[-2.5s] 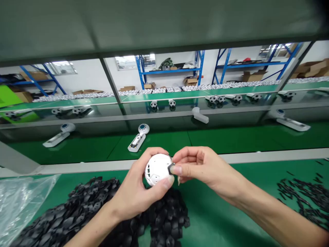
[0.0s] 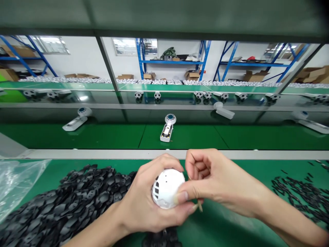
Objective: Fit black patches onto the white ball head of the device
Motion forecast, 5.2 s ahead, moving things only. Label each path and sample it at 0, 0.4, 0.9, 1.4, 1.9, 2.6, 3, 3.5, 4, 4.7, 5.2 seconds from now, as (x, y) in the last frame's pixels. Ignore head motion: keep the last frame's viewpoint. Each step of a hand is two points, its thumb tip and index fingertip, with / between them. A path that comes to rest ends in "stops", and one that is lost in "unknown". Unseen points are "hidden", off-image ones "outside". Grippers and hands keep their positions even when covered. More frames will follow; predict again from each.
white ball-headed device: (168, 189) (166, 182) (158, 167) (153, 165) (147, 151) (144, 150) (143, 149) (140, 147) (150, 141) (148, 136) (159, 135)
black pentagon patch: hidden hidden (167, 170) (161, 164) (148, 159) (147, 157) (147, 153) (140, 142) (150, 147) (151, 148) hidden
black pentagon patch: hidden hidden hidden hidden hidden hidden (171, 198) (178, 155) (174, 155) (175, 153) (169, 165)
left hand: (195, 206)/(186, 179) (192, 195)/(180, 174) (181, 175)/(171, 161) (172, 164)/(167, 160) (156, 136)/(153, 140) (154, 134)/(152, 139) (151, 129)/(154, 139) (141, 125)/(141, 150) (148, 132)/(149, 135) (141, 129)/(149, 127) (159, 150)/(172, 153)
right hand: (168, 211)/(194, 184) (164, 198)/(192, 178) (181, 137)/(179, 158) (171, 153)/(176, 172) (175, 193)/(176, 189) (167, 179)/(173, 182) (207, 228)/(170, 219) (179, 155)/(180, 158) (174, 155)/(177, 161) (175, 155)/(180, 158) (166, 172)/(174, 173)

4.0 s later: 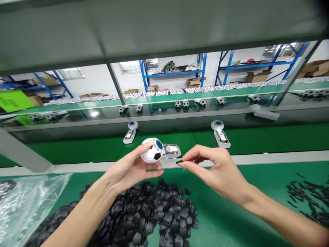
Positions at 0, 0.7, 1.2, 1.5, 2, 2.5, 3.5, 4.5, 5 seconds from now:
white ball-headed device: (157, 150) (155, 146) (164, 145) (166, 145) (163, 145) (158, 142) (160, 143) (177, 150) (172, 153)
black pentagon patch: (179, 162) (180, 160) (176, 172) (176, 173) (170, 175) hidden hidden hidden hidden
black pentagon patch: hidden hidden hidden hidden hidden (188, 188) hidden (179, 171) hidden
left hand: (155, 143)/(156, 145) (149, 140)/(156, 138) (166, 158)/(177, 160) (182, 171)/(181, 163) (181, 173)/(178, 166) (173, 158)/(168, 157) (173, 170)/(173, 155) (187, 180)/(176, 160) (185, 173)/(174, 167)
right hand: (179, 162)/(182, 167) (180, 162)/(185, 164) (173, 178)/(181, 179) (178, 180)/(181, 183) (181, 177)/(171, 183) (192, 187)/(188, 188) unknown

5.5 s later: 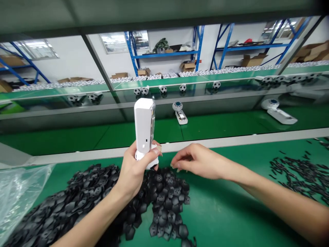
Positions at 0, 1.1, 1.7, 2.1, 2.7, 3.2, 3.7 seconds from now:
white ball-headed device: (145, 134) (140, 121) (136, 126) (177, 195) (174, 204) (176, 206) (178, 212)
black pentagon patch: hidden hidden (171, 171) (179, 137) (169, 172) (170, 176) hidden
left hand: (162, 148)/(157, 147) (160, 145)/(150, 136) (159, 147)/(149, 138) (169, 167)/(164, 153) (175, 177)/(172, 167) (176, 182)/(173, 173) (174, 186)/(179, 182)
right hand: (176, 164)/(170, 168) (176, 174)/(171, 180) (179, 169)/(173, 178) (175, 144)/(169, 136) (163, 186)/(171, 169) (162, 198)/(174, 174) (166, 209)/(183, 175)

